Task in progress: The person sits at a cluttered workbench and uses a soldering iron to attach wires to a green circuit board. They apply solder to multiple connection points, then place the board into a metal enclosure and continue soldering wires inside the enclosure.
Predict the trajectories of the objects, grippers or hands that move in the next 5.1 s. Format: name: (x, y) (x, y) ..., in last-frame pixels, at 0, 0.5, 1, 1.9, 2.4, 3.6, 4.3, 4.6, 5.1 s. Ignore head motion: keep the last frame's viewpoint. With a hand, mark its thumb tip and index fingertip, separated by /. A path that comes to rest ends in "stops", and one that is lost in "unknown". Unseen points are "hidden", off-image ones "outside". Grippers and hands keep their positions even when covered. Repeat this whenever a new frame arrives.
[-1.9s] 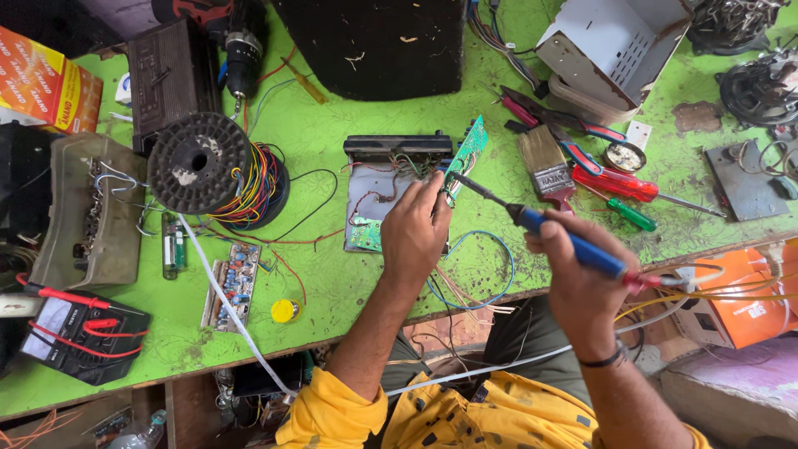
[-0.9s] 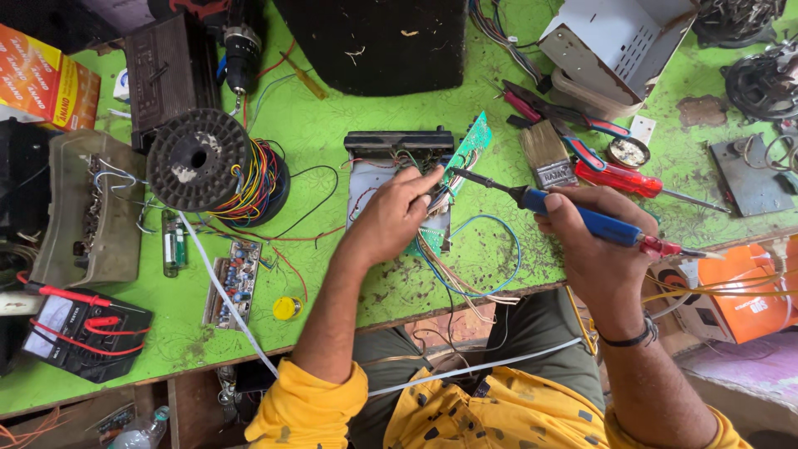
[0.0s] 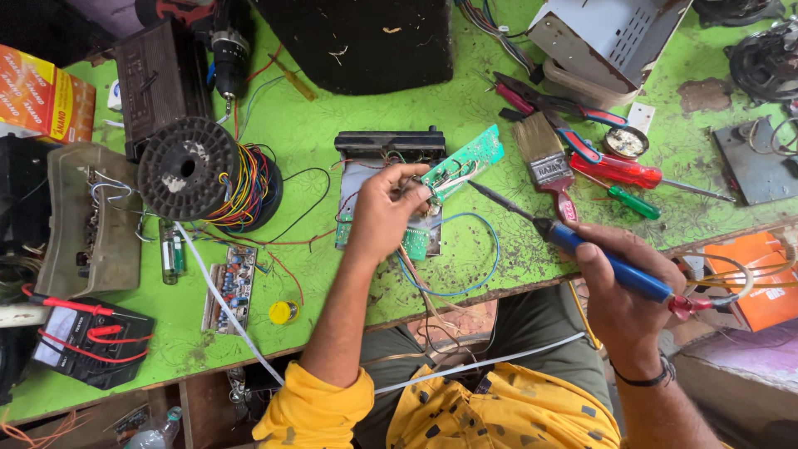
blue-handled soldering iron: (576, 243) (581, 232) (587, 234) (576, 243) (557, 242) (556, 228) (594, 223) (571, 227) (570, 209)
left hand: (428, 188)/(430, 171) (427, 186)/(432, 171) (463, 183)/(456, 167) (443, 177)/(451, 150) (424, 203)/(423, 165) (420, 207)/(419, 192) (433, 191)/(432, 175) (431, 195)/(431, 182) (426, 188)/(435, 167)
right hand: (588, 245)/(586, 229) (591, 236)/(590, 219) (587, 233)/(588, 218) (580, 246)/(579, 229) (562, 246)/(559, 229) (567, 231)/(562, 216) (608, 228)/(605, 218) (574, 229)/(572, 216) (572, 198)/(569, 188)

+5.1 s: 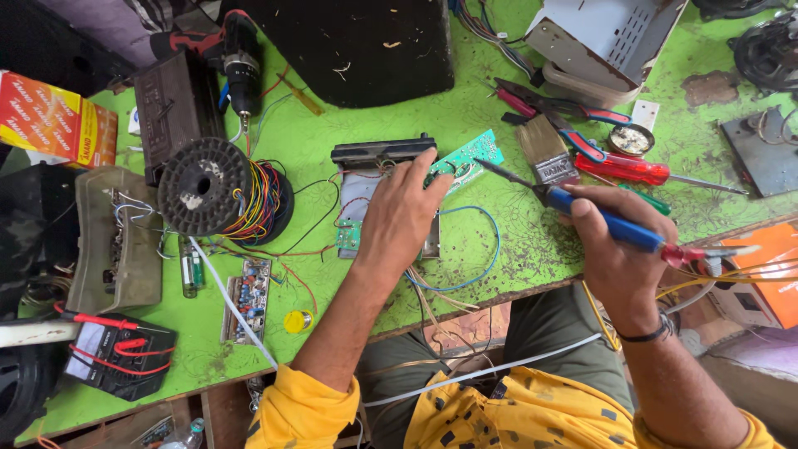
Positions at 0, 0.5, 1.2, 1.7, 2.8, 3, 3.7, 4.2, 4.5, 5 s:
blue-handled soldering iron: (579, 210) (567, 200) (564, 199) (557, 209) (549, 220) (549, 220) (552, 217) (568, 218) (560, 219) (550, 213)
left hand: (434, 195)/(442, 174) (437, 200)/(428, 192) (431, 191)/(424, 187) (433, 192)/(424, 183) (424, 186)/(420, 180) (431, 192)/(422, 182) (430, 187)/(424, 184) (435, 199)/(431, 190) stops
right hand: (579, 198)/(576, 189) (566, 190)/(562, 184) (560, 189)/(561, 183) (559, 199)/(555, 190) (550, 208)/(546, 202) (543, 218)/(543, 204) (546, 214)/(545, 201) (566, 211)/(567, 201) (557, 214)/(555, 203) (546, 205)/(541, 195)

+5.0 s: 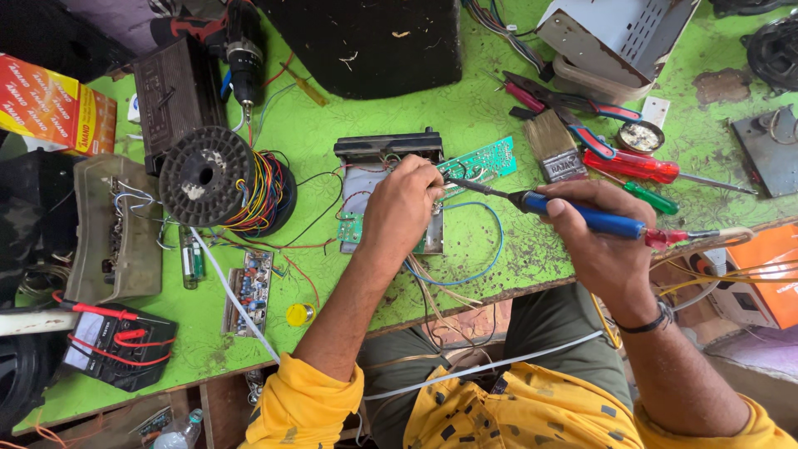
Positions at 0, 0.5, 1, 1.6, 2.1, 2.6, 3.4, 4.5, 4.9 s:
blue-handled soldering iron: (556, 210) (558, 189) (560, 176) (606, 202) (575, 215) (552, 208) (552, 177) (554, 180) (555, 184)
left hand: (440, 190)/(436, 187) (438, 188)/(436, 182) (437, 187)/(434, 184) (414, 177)/(418, 165) (427, 179)/(422, 175) (428, 170)/(435, 164) (441, 174)/(440, 161) stops
right hand: (552, 201)/(548, 191) (558, 196)/(550, 180) (560, 177)/(550, 164) (637, 187)/(614, 188) (590, 214)/(584, 205) (562, 201)/(555, 190) (550, 177)/(542, 165) (556, 177)/(548, 165) (553, 189)/(551, 170)

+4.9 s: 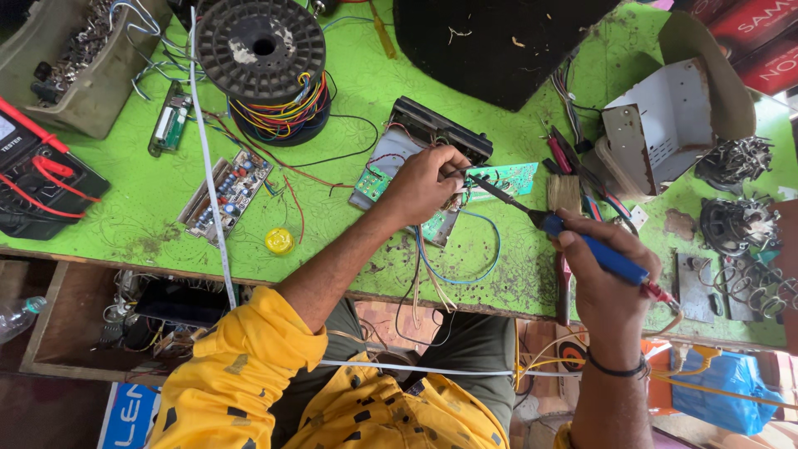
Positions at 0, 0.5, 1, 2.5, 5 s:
thin blue and grey wire: (499, 247) (499, 247) (499, 247) (499, 247) (466, 269)
left hand: (459, 181)/(465, 170) (457, 179)/(464, 166) (461, 178)/(464, 166) (458, 179)/(465, 166) (435, 213)/(449, 208)
right hand: (567, 235)/(570, 220) (563, 233)/(564, 221) (560, 231)/(560, 218) (584, 237)/(570, 233) (702, 402)/(700, 391)

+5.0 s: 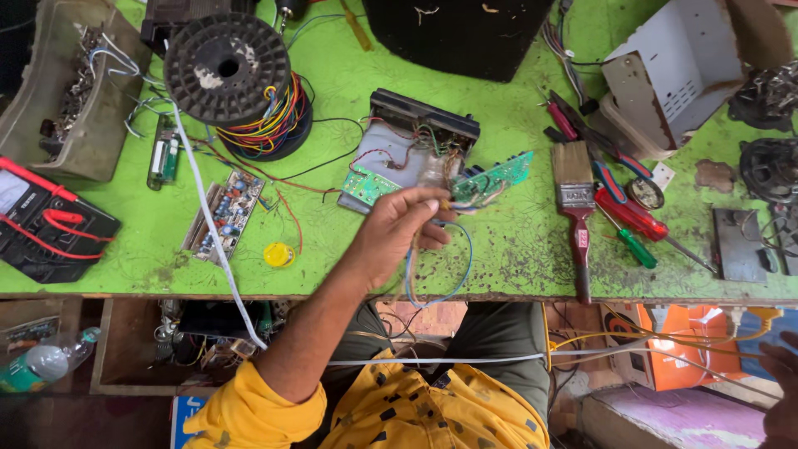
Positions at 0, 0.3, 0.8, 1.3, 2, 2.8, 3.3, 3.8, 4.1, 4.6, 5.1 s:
green circuit board with white lead: (491, 178) (497, 177) (498, 175) (506, 180) (533, 195) (512, 191) (515, 197) (506, 157) (504, 160) (506, 164) (509, 138)
thin blue and grey wire: (470, 259) (527, 257) (574, 251) (560, 259) (540, 281) (518, 304) (515, 301) (466, 349) (679, 301) (547, 255) hidden
beige wire bundle: (413, 254) (458, 267) (481, 294) (496, 230) (507, 241) (520, 254) (509, 300) (518, 274) (515, 276) (518, 236) (538, 263)
left hand: (433, 204)/(448, 198) (469, 238)/(478, 228) (498, 231)/(506, 227) (499, 224)/(500, 231) (524, 208)/(531, 208) (515, 217)/(526, 227) (514, 267)/(521, 273) (520, 222)/(529, 230) (516, 231)/(524, 235) (516, 233)/(522, 232) (552, 175)/(559, 167)
right hand: (761, 375)/(759, 362) (499, 311)/(502, 302) (496, 273)/(495, 276) (489, 288)/(492, 299) (498, 296)/(496, 309) (528, 305)/(510, 316) (522, 320)/(525, 321) (483, 369)/(490, 376) (673, 312)/(655, 317) (510, 281)/(516, 290) (751, 401)/(725, 394)

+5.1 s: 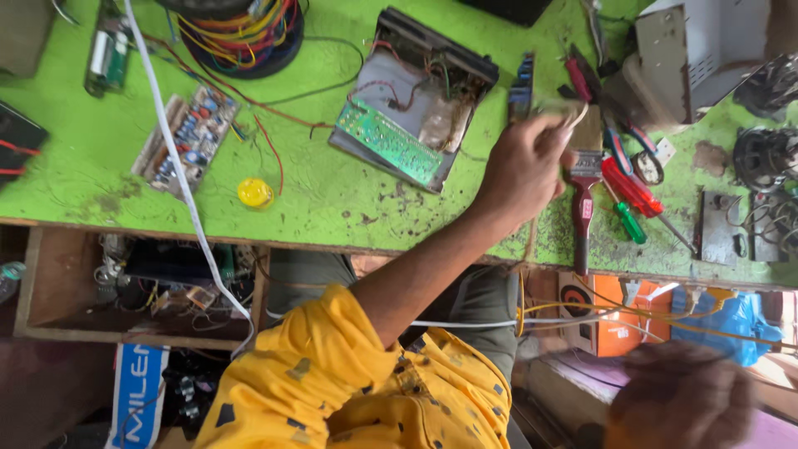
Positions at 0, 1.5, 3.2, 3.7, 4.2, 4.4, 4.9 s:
green circuit board with white lead: (522, 90) (541, 65) stops
narrow green circuit board with capacitors: (388, 142) (388, 142) (357, 148) (356, 149) (396, 145) (398, 105) (399, 158)
thin blue and grey wire: hidden (426, 301) hidden hidden (344, 417) (298, 403) (439, 276)
beige wire bundle: (534, 227) (483, 184) stops
left hand: (563, 136)/(568, 129) (425, 260)/(437, 269) unknown
right hand: (719, 369)/(696, 362) (447, 257)/(449, 255) (396, 218)/(402, 212) (374, 213)/(411, 172) (433, 98)/(444, 128) (429, 57)/(428, 99) (449, 151)/(443, 178)

